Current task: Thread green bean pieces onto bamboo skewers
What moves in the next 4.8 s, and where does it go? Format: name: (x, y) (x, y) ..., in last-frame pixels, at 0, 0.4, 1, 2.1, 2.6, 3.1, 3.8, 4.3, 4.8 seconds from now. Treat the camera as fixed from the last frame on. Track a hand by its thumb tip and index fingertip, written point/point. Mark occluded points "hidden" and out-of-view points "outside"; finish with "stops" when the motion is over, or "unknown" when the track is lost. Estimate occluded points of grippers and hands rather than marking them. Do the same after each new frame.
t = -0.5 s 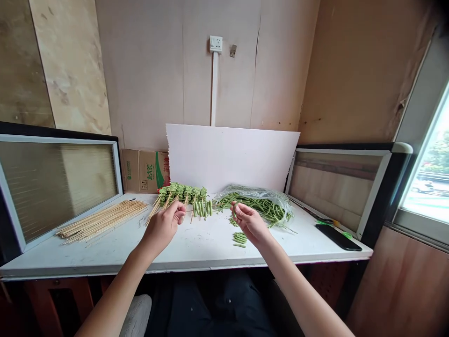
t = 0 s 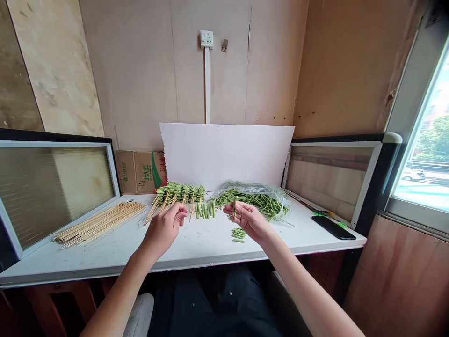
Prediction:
bamboo skewer with green bean pieces: (202, 211) (203, 212) (203, 213) (211, 208) (211, 210) (212, 211) (214, 211) (207, 207) (209, 210)
green bean piece: (234, 209) (230, 209) (231, 209) (238, 200) (237, 202) (237, 203) (230, 209) (222, 203) (224, 208)
left hand: (181, 214)/(184, 216) (185, 213)/(186, 216) (184, 214)/(186, 218) (187, 214)/(188, 218) (183, 218)/(188, 221) (181, 220)/(189, 221) (178, 222)/(191, 224) (181, 215)/(185, 218) (184, 215)/(186, 219)
right hand: (236, 206)/(230, 206) (234, 206)/(227, 208) (232, 208)/(227, 209) (238, 201)/(237, 203) (238, 203)/(237, 205) (237, 204)/(237, 208) (231, 208)/(233, 217) (234, 216)/(233, 214) (247, 230)/(244, 229)

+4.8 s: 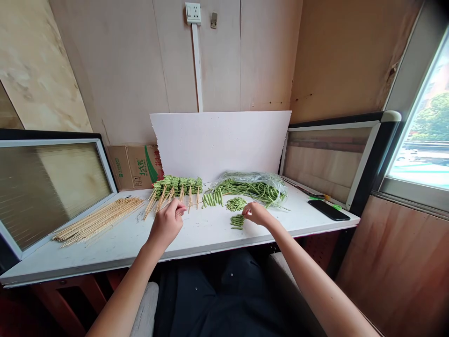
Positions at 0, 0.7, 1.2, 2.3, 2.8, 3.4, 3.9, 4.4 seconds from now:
green bean piece: (241, 216) (236, 192) (233, 193) (232, 194) stops
right hand: (245, 217)/(243, 216) (239, 192)/(235, 191) (237, 194)/(230, 191) (235, 195)/(230, 195) (235, 195)/(230, 197) (234, 193)/(230, 195) (232, 193)/(232, 196) (231, 194)/(232, 199)

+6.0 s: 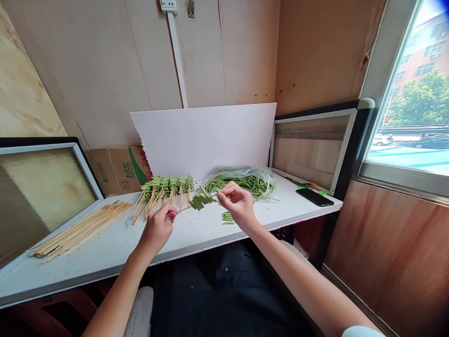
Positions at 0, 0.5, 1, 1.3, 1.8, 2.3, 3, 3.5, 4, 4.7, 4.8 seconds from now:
bamboo skewer with green bean pieces: (195, 203) (194, 204) (202, 197) (201, 196) (199, 199) (198, 197) (198, 199) (195, 192) (195, 197) stops
green bean piece: (218, 194) (217, 196) (226, 184) (227, 182) (224, 187) (219, 188) (217, 191) (209, 186) (211, 190) stops
green bean piece: hidden hidden hidden hidden hidden hidden hidden hidden (233, 211) (228, 191) (227, 190)
left hand: (168, 216)/(175, 216) (173, 215)/(177, 218) (181, 211)/(182, 214) (177, 211)/(180, 212) (168, 213)/(176, 213) (167, 215)/(175, 218) (167, 219)/(175, 220) (164, 210)/(172, 211) (168, 208)/(173, 211) stops
right hand: (218, 194)/(220, 197) (217, 196)/(220, 198) (225, 183)/(225, 187) (227, 181)/(227, 185) (224, 186)/(225, 191) (220, 190)/(220, 191) (219, 194)/(220, 195) (223, 200)/(221, 200) (236, 210)/(235, 210) (228, 191)/(227, 193) (228, 189)/(226, 191)

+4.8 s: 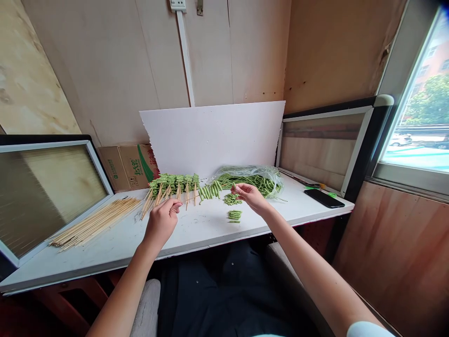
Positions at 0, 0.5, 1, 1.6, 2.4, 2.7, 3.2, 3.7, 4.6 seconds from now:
green bean piece: (234, 189) (230, 188) (230, 187) (229, 187) (228, 189) (228, 186) (227, 187) (225, 189) (221, 185)
right hand: (235, 188)/(233, 189) (232, 185)/(228, 187) (231, 185)/(227, 187) (232, 186)/(226, 187) (229, 187)/(226, 190) (229, 186)/(226, 188) (228, 186)/(226, 189) (226, 188)/(224, 190) (239, 207)/(237, 208)

